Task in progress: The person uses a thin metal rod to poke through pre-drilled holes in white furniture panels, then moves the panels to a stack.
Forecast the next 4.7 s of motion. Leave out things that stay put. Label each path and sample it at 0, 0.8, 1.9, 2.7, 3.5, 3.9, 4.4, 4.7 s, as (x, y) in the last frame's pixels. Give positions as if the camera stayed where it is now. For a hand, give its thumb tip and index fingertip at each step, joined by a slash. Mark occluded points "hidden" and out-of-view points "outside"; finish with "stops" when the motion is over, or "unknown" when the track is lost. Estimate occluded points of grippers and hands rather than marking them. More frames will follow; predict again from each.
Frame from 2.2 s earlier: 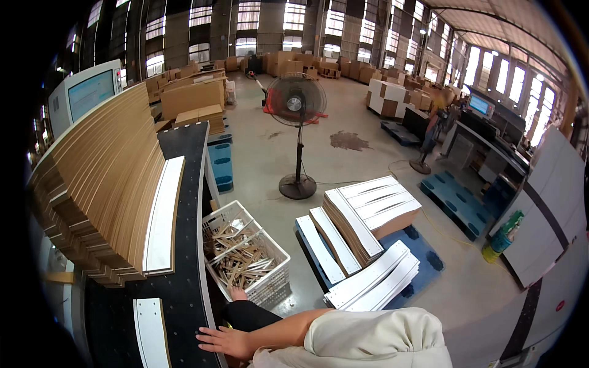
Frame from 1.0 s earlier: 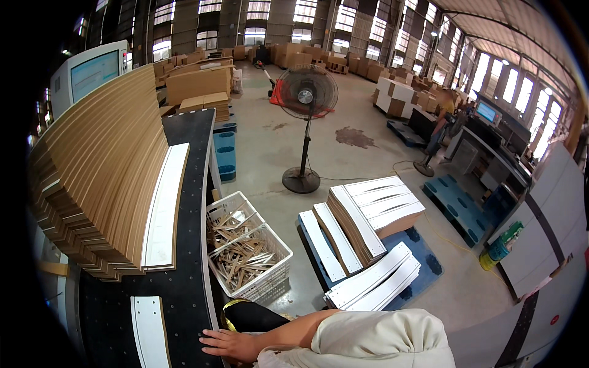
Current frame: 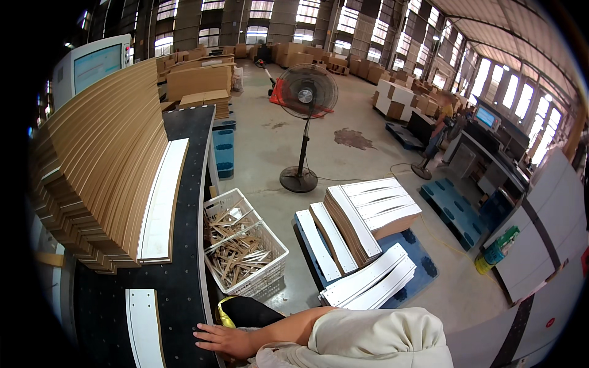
white curved panel with drilled holes: (145, 336) (145, 336) (145, 336) outside (168, 341) (163, 352) outside outside

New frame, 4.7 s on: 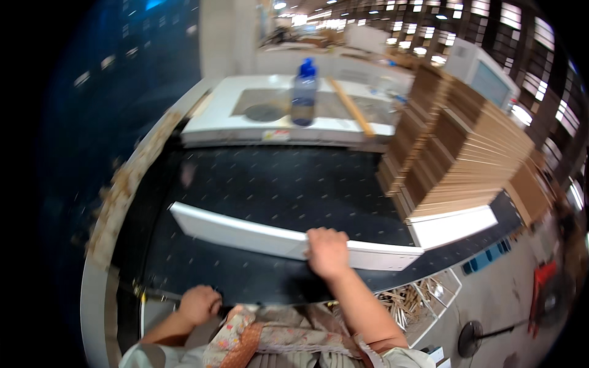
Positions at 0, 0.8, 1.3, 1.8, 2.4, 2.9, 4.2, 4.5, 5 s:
white curved panel with drilled holes: (296, 245) (294, 226) (296, 222) (295, 222) (295, 223) (295, 223) hidden hidden hidden
yellow air gun with thin metal rod nozzle: (168, 295) (144, 267) (230, 266) (186, 248) (182, 245) (178, 243) (190, 259) (188, 258) (182, 257)
left hand: (219, 306)/(216, 303) (153, 278)/(146, 268) (225, 284)/(218, 278) (186, 262)/(181, 260) (182, 260)/(176, 258) (179, 256)/(173, 255) (188, 273)/(181, 272) (186, 271)/(180, 270) (180, 271)/(173, 268)
right hand: (309, 251)/(313, 240) (310, 234)/(311, 219) (306, 232)/(311, 213) stops

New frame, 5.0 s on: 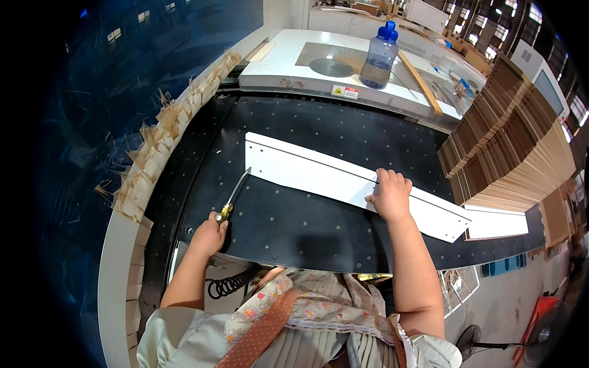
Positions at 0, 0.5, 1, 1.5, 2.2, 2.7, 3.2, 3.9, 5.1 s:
white curved panel with drilled holes: hidden (356, 185) (361, 188) (352, 185) (452, 194) (427, 221) (424, 227) stops
yellow air gun with thin metal rod nozzle: (227, 208) (228, 207) (265, 230) (317, 239) (316, 228) (306, 222) (307, 222) (298, 218) (315, 203)
left hand: (224, 223)/(215, 219) (225, 222)/(215, 214) (258, 246)/(252, 241) (306, 255)/(304, 249) (307, 243)/(300, 231) (297, 236)/(288, 230) (297, 236)/(289, 228) (288, 232)/(280, 224) (305, 219)/(295, 211)

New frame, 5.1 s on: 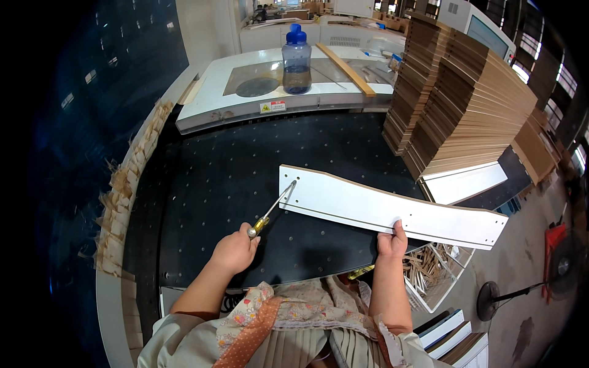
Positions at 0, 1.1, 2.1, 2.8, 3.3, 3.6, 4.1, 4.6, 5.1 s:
white curved panel with drilled holes: (387, 211) (386, 211) (412, 200) (415, 220) (415, 228) (415, 228) (423, 227) (448, 230) (463, 232)
yellow air gun with thin metal rod nozzle: (262, 222) (256, 218) (271, 249) (277, 225) (281, 230) (283, 229) (272, 226) (253, 223) (277, 264)
left hand: (257, 239)/(247, 234) (250, 234)/(241, 230) (262, 265)/(260, 256) (269, 245)/(260, 236) (272, 248)/(262, 241) (274, 247)/(264, 240) (264, 243)/(258, 236) (250, 241)/(250, 238) (265, 283)/(269, 274)
right hand: (398, 220)/(400, 211) (398, 220)/(401, 210) (434, 222)/(434, 214) (431, 235)/(435, 226) (428, 242)/(433, 231) (429, 242)/(435, 231) (440, 241)/(442, 232) (473, 252)/(471, 237) (486, 260)/(486, 246)

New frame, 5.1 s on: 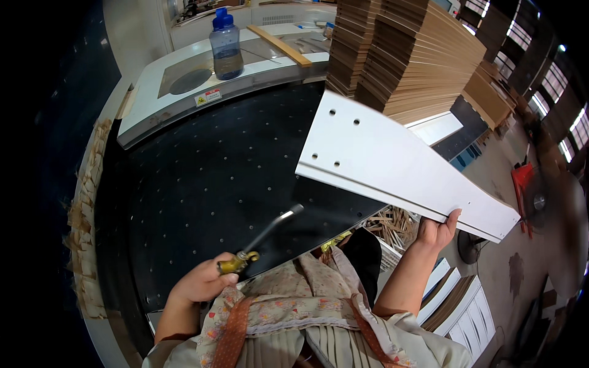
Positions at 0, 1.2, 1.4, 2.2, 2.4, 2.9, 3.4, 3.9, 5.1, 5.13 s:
white curved panel with drilled holes: (428, 184) (460, 192) (457, 181) (434, 247) (427, 271) (424, 317) (413, 351) (409, 347) stops
yellow air gun with thin metal rod nozzle: (243, 259) (135, 268) (127, 294) hidden hidden hidden hidden hidden hidden hidden
left hand: (237, 281)/(239, 271) (145, 281)/(137, 272) (138, 298)/(131, 295) (329, 247)/(342, 228) (358, 253)/(366, 239) (396, 282)/(393, 280) (267, 225)/(263, 219) (244, 207)/(239, 202) (343, 249)/(345, 240) (346, 249)/(347, 241)
right hand: (458, 208)/(455, 194) (482, 231)/(482, 217) (482, 218)/(482, 201) (463, 253)/(463, 244) (440, 276)/(440, 272) (407, 314)/(412, 309) (404, 350)/(405, 349) (399, 348)/(398, 346) (356, 317)/(357, 318) (355, 317)/(357, 318)

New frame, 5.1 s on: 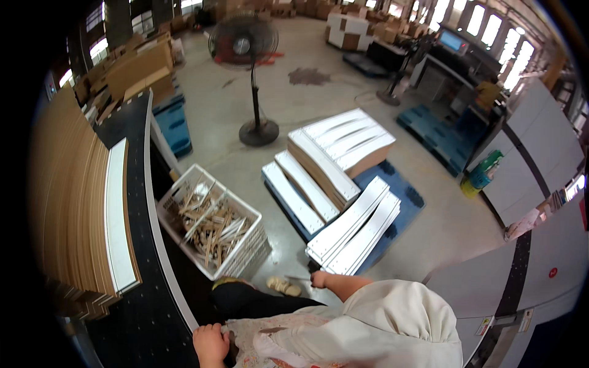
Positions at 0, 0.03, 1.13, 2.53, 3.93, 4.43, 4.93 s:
left hand: (228, 336)/(220, 332) (228, 334)/(220, 330) (225, 331)/(217, 324) (214, 324)/(206, 319) (220, 329)/(210, 321) (169, 345)/(165, 340) (173, 356)/(171, 350)
right hand: (311, 288)/(313, 285) (311, 289)/(313, 285) (315, 300)/(314, 294) (317, 289)/(318, 286) (307, 282)/(304, 280) (305, 286)/(304, 285) (222, 302)/(207, 296)

